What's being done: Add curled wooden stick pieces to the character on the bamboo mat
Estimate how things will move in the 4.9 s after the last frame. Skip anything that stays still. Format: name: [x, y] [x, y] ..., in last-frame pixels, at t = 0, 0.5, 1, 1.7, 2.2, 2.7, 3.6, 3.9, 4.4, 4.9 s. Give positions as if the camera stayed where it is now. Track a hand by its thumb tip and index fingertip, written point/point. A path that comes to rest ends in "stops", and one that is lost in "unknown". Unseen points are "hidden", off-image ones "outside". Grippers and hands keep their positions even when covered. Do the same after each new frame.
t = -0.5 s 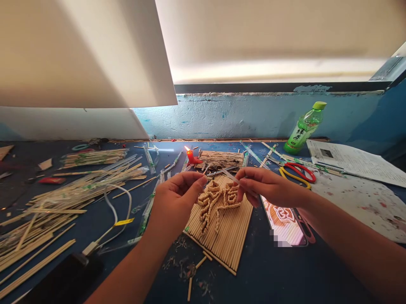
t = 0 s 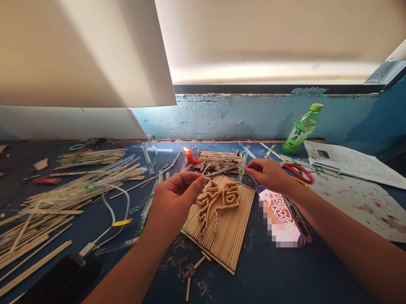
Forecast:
short wooden stick piece: [207, 178] [212, 185] [220, 193] [249, 126] [259, 104] [207, 149] [254, 126] [269, 135] [228, 223] [216, 232]
left hand: [207, 180]/[204, 180] [214, 186]/[211, 187] [221, 195]/[219, 197] [221, 194]/[220, 197] [220, 193]/[217, 188] [220, 189]/[211, 161] [194, 181]/[194, 184] [182, 189]/[178, 199] [211, 204]/[203, 215] [214, 216]/[208, 224]
right hand: [247, 170]/[247, 172] [248, 173]/[248, 175] [226, 200]/[220, 191] [254, 121]/[253, 120] [262, 102]/[263, 99] [211, 149]/[214, 146] [256, 127]/[257, 126] [272, 135]/[273, 133] [237, 222]/[230, 223] [225, 233]/[220, 236]

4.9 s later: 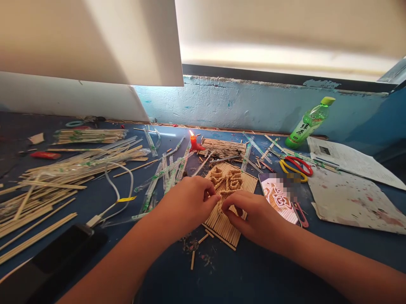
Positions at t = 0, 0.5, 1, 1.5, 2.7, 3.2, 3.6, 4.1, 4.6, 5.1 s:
short wooden stick piece: [203, 238] [203, 238] [203, 238] [203, 238] [203, 238] [203, 238] [203, 238] [202, 240] [219, 214] [240, 184]
left hand: [221, 196]/[215, 204] [219, 198]/[214, 206] [219, 197]/[213, 207] [211, 206]/[215, 212] [210, 212]/[217, 221] [213, 212]/[217, 218] [214, 212]/[216, 220] [224, 189]/[212, 204] [233, 202]/[224, 214] [244, 210]/[247, 205]
right hand: [230, 213]/[225, 215] [229, 214]/[224, 216] [227, 215]/[223, 217] [228, 214]/[222, 216] [226, 212]/[222, 216] [228, 214]/[223, 215] [230, 213]/[224, 214] [219, 243]/[213, 245] [234, 241]/[219, 242] [247, 183]/[248, 181]

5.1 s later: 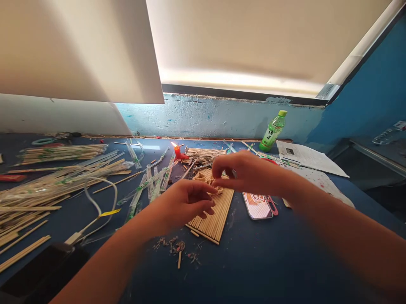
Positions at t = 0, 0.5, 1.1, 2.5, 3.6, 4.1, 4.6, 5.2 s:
translucent hot glue stick: [232, 169] [232, 169] [232, 169] [251, 114] [184, 144] [183, 141] stops
short wooden stick piece: [214, 183] [206, 179] [204, 174] [200, 170] [214, 186] [209, 181] stops
left hand: [217, 203]/[221, 199] [208, 181]/[206, 182] [207, 177]/[204, 177] [203, 171]/[198, 173] [211, 188]/[215, 187] [207, 185]/[211, 183] stops
right hand: [218, 181]/[219, 180] [229, 158]/[227, 157] [229, 160]/[230, 159] [253, 122]/[252, 120] [194, 144]/[190, 145] [193, 140]/[189, 140] stops

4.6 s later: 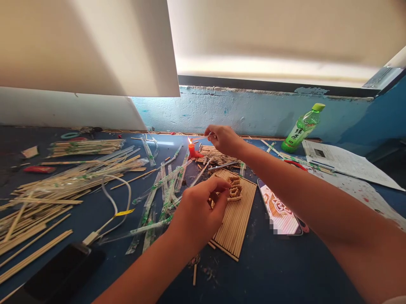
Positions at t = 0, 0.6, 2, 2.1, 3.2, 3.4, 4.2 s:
translucent hot glue stick: [200, 138] [200, 138] [200, 137] [204, 135] [242, 162] [236, 171] [234, 174]
short wooden stick piece: [230, 187] [230, 189] [229, 188] [229, 188] [217, 172] stops
left hand: [228, 193]/[232, 190] [228, 195]/[232, 191] [227, 194]/[231, 189] [227, 194]/[230, 191] [219, 176]/[215, 174] stops
right hand: [210, 137]/[206, 138] [210, 137]/[205, 138] [210, 137]/[207, 139] [214, 136]/[211, 138] [251, 166]/[245, 166] [248, 172]/[241, 172] [246, 175]/[239, 176]

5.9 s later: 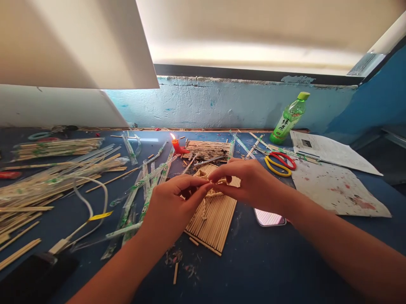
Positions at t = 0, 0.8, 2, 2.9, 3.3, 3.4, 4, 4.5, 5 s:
short wooden stick piece: [211, 183] [209, 182] [213, 189] [203, 205] [203, 207] [203, 208] [204, 214] stops
left hand: [212, 186]/[211, 185] [208, 187]/[209, 185] [218, 192]/[217, 194] [202, 207]/[202, 210] [201, 207]/[203, 211] [202, 208]/[203, 212] [201, 210]/[204, 213] stops
right hand: [215, 188]/[209, 185] [227, 171]/[225, 164] [216, 195]/[213, 192] [224, 195]/[219, 194] [226, 197]/[220, 196] [225, 199]/[218, 198] [214, 214]/[209, 218] [211, 218]/[208, 221] [211, 219]/[208, 221]

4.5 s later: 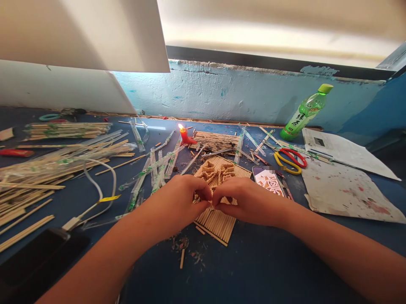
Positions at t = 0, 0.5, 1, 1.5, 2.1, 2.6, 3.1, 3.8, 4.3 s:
short wooden stick piece: [182, 258] [182, 258] [182, 258] [182, 258] [182, 258] [182, 258] [182, 258] [210, 212] [227, 185]
left hand: [209, 201]/[213, 203] [208, 201]/[212, 205] [208, 204]/[211, 206] [209, 204]/[211, 206] [209, 204]/[210, 205] [209, 204]/[210, 205] [211, 186]/[211, 191] [218, 181]/[214, 196] [228, 190]/[234, 187]
right hand: [220, 209]/[217, 211] [220, 209]/[217, 212] [219, 210]/[219, 213] [219, 211]/[219, 214] [218, 211]/[220, 212] [219, 211]/[219, 211] [202, 260]/[195, 263] [209, 240]/[209, 246] [236, 170]/[238, 166]

